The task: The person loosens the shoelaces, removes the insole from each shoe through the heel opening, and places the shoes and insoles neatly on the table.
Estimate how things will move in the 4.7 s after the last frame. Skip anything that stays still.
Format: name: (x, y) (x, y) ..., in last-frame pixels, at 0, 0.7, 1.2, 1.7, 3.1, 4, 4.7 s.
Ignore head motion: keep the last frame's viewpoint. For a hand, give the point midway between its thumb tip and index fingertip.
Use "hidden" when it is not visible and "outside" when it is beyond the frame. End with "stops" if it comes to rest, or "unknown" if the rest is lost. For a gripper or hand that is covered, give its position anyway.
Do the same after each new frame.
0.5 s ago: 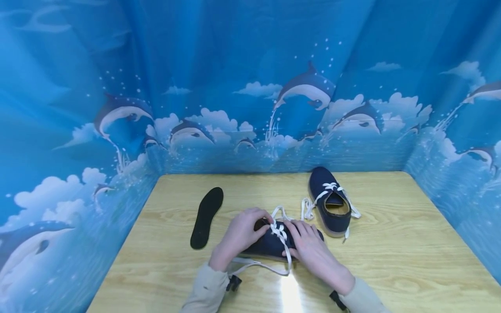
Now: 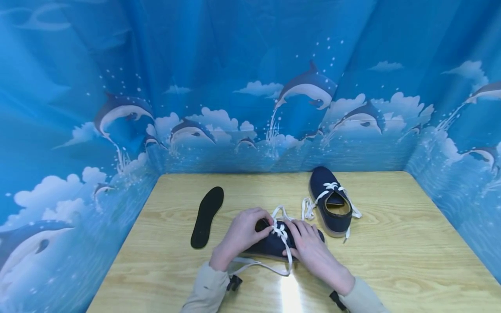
left hand: (272, 227) (272, 226) (272, 224) (285, 233) (264, 206) (274, 228) (260, 202)

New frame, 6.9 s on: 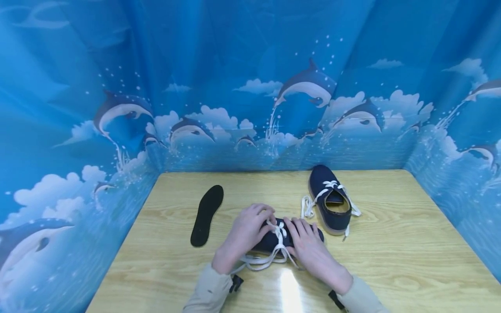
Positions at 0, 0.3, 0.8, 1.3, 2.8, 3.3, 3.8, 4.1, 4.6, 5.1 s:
left hand: (274, 224) (260, 200) (269, 224) (268, 208) (273, 215) (269, 227) (274, 195) (273, 204) (255, 214) (251, 221)

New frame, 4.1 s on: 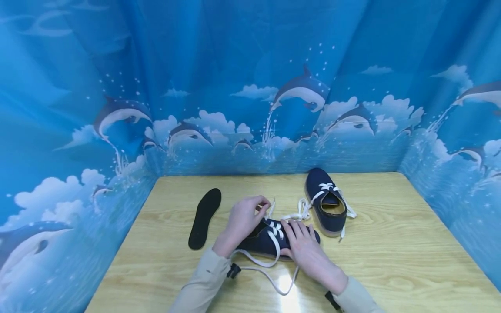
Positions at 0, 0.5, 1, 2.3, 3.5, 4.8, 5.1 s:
black insole: hidden hidden hidden hidden (239, 221) (243, 223) (230, 216)
left hand: (269, 206) (251, 215) (248, 222) (256, 232) (233, 207) (238, 225) (222, 212)

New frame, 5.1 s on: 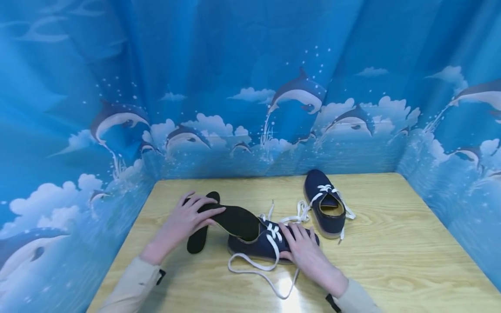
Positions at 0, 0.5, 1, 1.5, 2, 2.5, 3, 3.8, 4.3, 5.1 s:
black insole: (229, 219) (221, 200) (223, 219) (223, 223) (221, 220) stops
left hand: (220, 216) (215, 205) (223, 223) (227, 228) (226, 227) (228, 217) (258, 207) (264, 221) (261, 233) (260, 234)
right hand: (278, 238) (278, 238) (278, 238) (278, 238) (278, 238) (278, 238) (258, 276) (277, 264) (287, 252) (296, 240)

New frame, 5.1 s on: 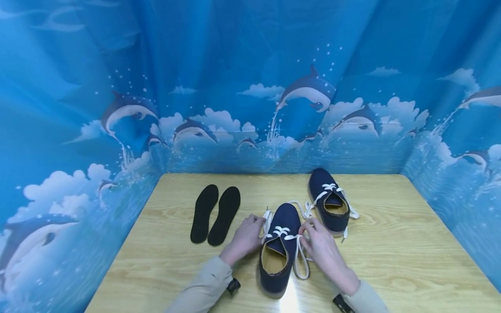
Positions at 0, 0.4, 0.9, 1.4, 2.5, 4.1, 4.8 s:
navy canvas shoe: (279, 247) (280, 247) (280, 248) (282, 250) (294, 233) (382, 243) hidden
white shoelace: (283, 233) (283, 233) (283, 234) (284, 234) (294, 217) (383, 224) hidden
left hand: (264, 230) (263, 238) (263, 239) (271, 235) (282, 219) (377, 233) unknown
right hand: (300, 237) (300, 239) (294, 237) (292, 239) (304, 218) (402, 225) unknown

